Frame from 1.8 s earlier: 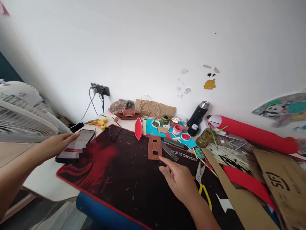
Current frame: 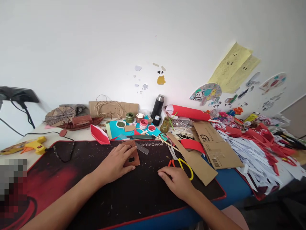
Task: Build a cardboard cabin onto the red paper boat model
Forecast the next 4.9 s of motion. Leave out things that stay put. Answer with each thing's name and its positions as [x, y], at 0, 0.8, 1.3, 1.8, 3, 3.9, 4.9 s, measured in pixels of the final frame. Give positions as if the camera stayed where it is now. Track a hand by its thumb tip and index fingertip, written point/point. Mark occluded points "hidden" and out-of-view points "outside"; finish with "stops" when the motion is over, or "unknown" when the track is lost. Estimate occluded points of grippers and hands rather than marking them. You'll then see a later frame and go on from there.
brown cardboard cabin piece with two windows: [131, 155] [132, 150] [137, 145] stops
left hand: [133, 164]/[138, 148] [133, 159]/[138, 138] [135, 156]/[135, 134] [131, 142]/[131, 149] [132, 142]/[129, 150] [123, 135]/[124, 140] [102, 140]/[105, 142]
right hand: [160, 172]/[156, 175] [138, 137]/[137, 145] [143, 138]/[145, 147] [145, 138]/[148, 147] [143, 139]/[145, 148] stops

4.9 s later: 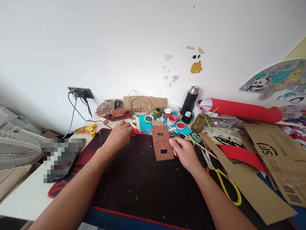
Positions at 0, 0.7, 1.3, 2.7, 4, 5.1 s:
brown cardboard cabin piece with two windows: [163, 142] [165, 140] [165, 141] [162, 133] [162, 139] [161, 143]
red paper boat: [134, 130] [144, 139] [143, 139] [137, 135] stops
left hand: [131, 132]/[134, 134] [142, 134]/[143, 126] [142, 142]/[143, 129] [146, 127]/[146, 133] [150, 135]/[152, 138] [153, 138]/[152, 143]
right hand: [169, 138]/[169, 147] [172, 136]/[174, 146] [172, 136]/[173, 146] [175, 134]/[172, 142] [178, 137]/[180, 148] [175, 140]/[176, 150]

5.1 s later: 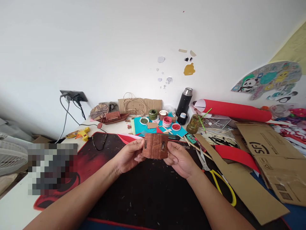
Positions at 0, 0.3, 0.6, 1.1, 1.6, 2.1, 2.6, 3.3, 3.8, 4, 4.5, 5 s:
brown cardboard cabin piece with two windows: [155, 146] [156, 146] [157, 146] [157, 132] [145, 151] [144, 153] [141, 150] [145, 154] [140, 150] [139, 151] [136, 151] [136, 151]
red paper boat: [130, 139] [130, 139] [130, 139] [130, 139] [134, 138] [135, 130] [134, 131] [128, 131] [128, 131] [128, 131] [134, 130] [135, 130]
metal ruler: [151, 141] [151, 141] [151, 141] [151, 141] [151, 141] [151, 141] [151, 141] [152, 143] [156, 146] [154, 144] [156, 144] [156, 146]
left hand: [146, 141]/[146, 146] [148, 142]/[146, 147] [148, 142]/[146, 147] [133, 132]/[133, 124] [132, 142]/[139, 133] [130, 133]/[132, 123] [134, 131]/[137, 124] [149, 168]/[155, 146] [142, 159]/[148, 141] [143, 153]/[145, 139] [133, 134]/[135, 132] [135, 135]/[136, 135]
right hand: [168, 143]/[171, 153] [169, 143]/[171, 153] [169, 144]/[171, 153] [173, 136]/[177, 147] [161, 145]/[166, 155] [157, 147]/[160, 156] [152, 150]/[157, 161] [160, 144]/[158, 150] [166, 141]/[163, 148] [163, 144]/[161, 150] [164, 150]/[165, 145] [166, 154]/[168, 151]

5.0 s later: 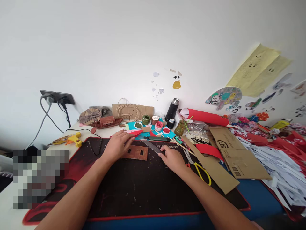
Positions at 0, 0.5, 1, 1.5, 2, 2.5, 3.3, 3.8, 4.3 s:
brown cardboard cabin piece with two windows: [135, 153] [135, 153] [136, 154] [139, 154] [144, 153] [142, 154] [149, 145] stops
red paper boat: [133, 134] [132, 133] [127, 134] stops
metal ruler: [153, 146] [152, 148] [150, 148] [151, 147] [152, 149] [152, 149] [144, 140] stops
left hand: [134, 138]/[134, 138] [135, 138]/[136, 138] [141, 155]/[143, 139] [142, 161]/[147, 145] [146, 158]/[148, 143] [141, 163]/[145, 143] [148, 154]/[147, 133] stops
right hand: [160, 154]/[161, 151] [161, 156]/[161, 153] [162, 157]/[161, 153] [161, 157]/[159, 155] [162, 153]/[160, 154] [160, 157]/[160, 153] [159, 137]/[161, 149] stops

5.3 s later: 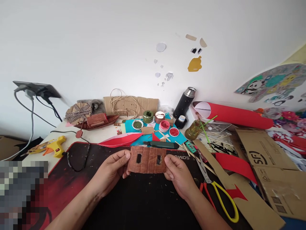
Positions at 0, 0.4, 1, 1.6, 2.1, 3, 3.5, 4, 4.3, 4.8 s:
brown cardboard cabin piece with two windows: [148, 160] [148, 161] [149, 155] [143, 158] [141, 164] [140, 164] [141, 164] [146, 169] [149, 174] [149, 165]
left hand: [132, 153]/[129, 164] [134, 155]/[130, 164] [125, 152]/[135, 156] [132, 151]/[131, 158] [132, 151]/[131, 157] [131, 150]/[133, 155] [132, 153]/[135, 158] [133, 157]/[140, 159] [134, 161]/[133, 165] [133, 160]/[134, 162]
right hand: [165, 155]/[166, 167] [166, 157]/[167, 169] [165, 157]/[167, 169] [156, 168]/[158, 180] [155, 170]/[155, 179] [152, 174]/[154, 184] [154, 170]/[154, 178] [163, 162]/[161, 169] [164, 161]/[165, 170] [166, 159]/[170, 171]

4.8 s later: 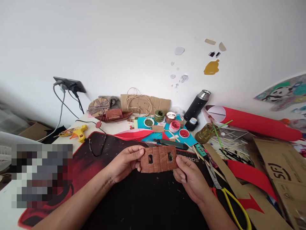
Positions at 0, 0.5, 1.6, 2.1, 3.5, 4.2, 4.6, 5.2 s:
brown cardboard cabin piece with two windows: [159, 158] [160, 169] [153, 160] [158, 161] [160, 164] stops
left hand: [146, 151]/[145, 154] [145, 161]/[145, 165] [153, 155]/[150, 150] [156, 162]/[157, 149] [157, 166]/[157, 154] [157, 166]/[156, 155] [157, 164]/[157, 151] [156, 163]/[155, 152]
right hand: [176, 156]/[179, 169] [176, 162]/[179, 173] [171, 162]/[167, 150] [164, 167]/[162, 151] [164, 169]/[161, 154] [163, 169]/[161, 155] [165, 167]/[162, 154] [167, 166]/[164, 154]

